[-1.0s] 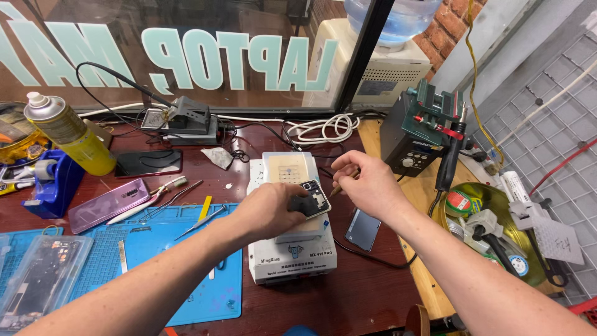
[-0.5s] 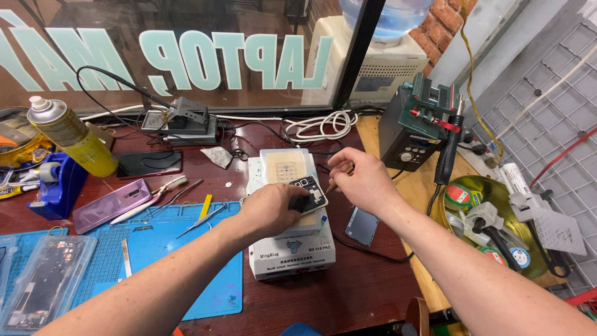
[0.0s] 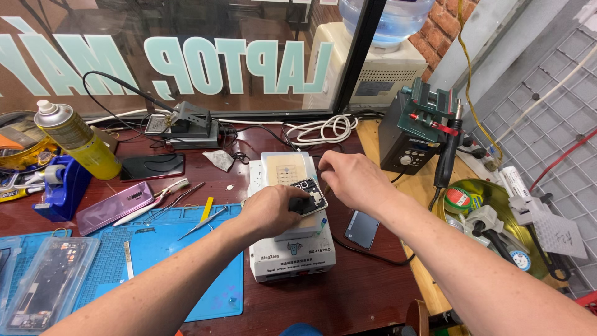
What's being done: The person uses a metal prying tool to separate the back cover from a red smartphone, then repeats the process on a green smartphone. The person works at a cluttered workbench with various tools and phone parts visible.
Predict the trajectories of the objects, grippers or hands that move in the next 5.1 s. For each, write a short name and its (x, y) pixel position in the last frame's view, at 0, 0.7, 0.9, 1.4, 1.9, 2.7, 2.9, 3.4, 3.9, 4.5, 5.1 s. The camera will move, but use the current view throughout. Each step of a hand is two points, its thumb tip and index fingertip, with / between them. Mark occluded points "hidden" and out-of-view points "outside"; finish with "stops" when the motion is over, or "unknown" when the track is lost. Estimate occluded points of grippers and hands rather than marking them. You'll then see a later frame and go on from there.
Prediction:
left hand: (296, 220)/(305, 196) (295, 219)/(304, 196) (296, 219)/(305, 197) (297, 221)/(305, 197) (305, 203)/(302, 199) (250, 180)/(247, 179) (258, 179)/(257, 175) (251, 164)/(254, 161) (308, 212)/(292, 181) (310, 216)/(295, 183) (310, 217)/(296, 185)
right hand: (325, 175)/(325, 167) (323, 173)/(308, 167) (326, 174)/(311, 173) (331, 176)/(316, 174) (318, 166)/(310, 159) (322, 150)/(316, 147) (322, 152)/(316, 147) (321, 153)/(318, 149) (304, 163)/(305, 154) (315, 160)/(299, 153) (306, 161)/(288, 157)

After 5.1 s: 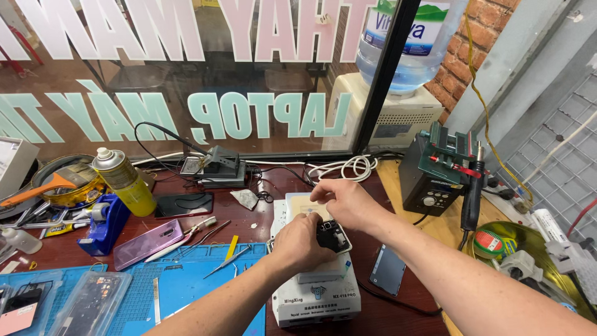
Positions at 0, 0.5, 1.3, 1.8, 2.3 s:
opened smartphone with exposed black internals: (320, 240) (320, 238) (311, 244) stops
thin brass-colored screwdriver: hidden hidden (333, 202) (350, 198) (356, 198)
left hand: (333, 258)/(318, 224) (331, 257)/(317, 224) (312, 219)/(310, 217) (278, 214)/(277, 212) (275, 205)/(276, 209)
right hand: (329, 202)/(312, 198) (329, 205)/(321, 196) (331, 195)/(326, 185) (349, 193)/(345, 184) (358, 187)/(354, 175)

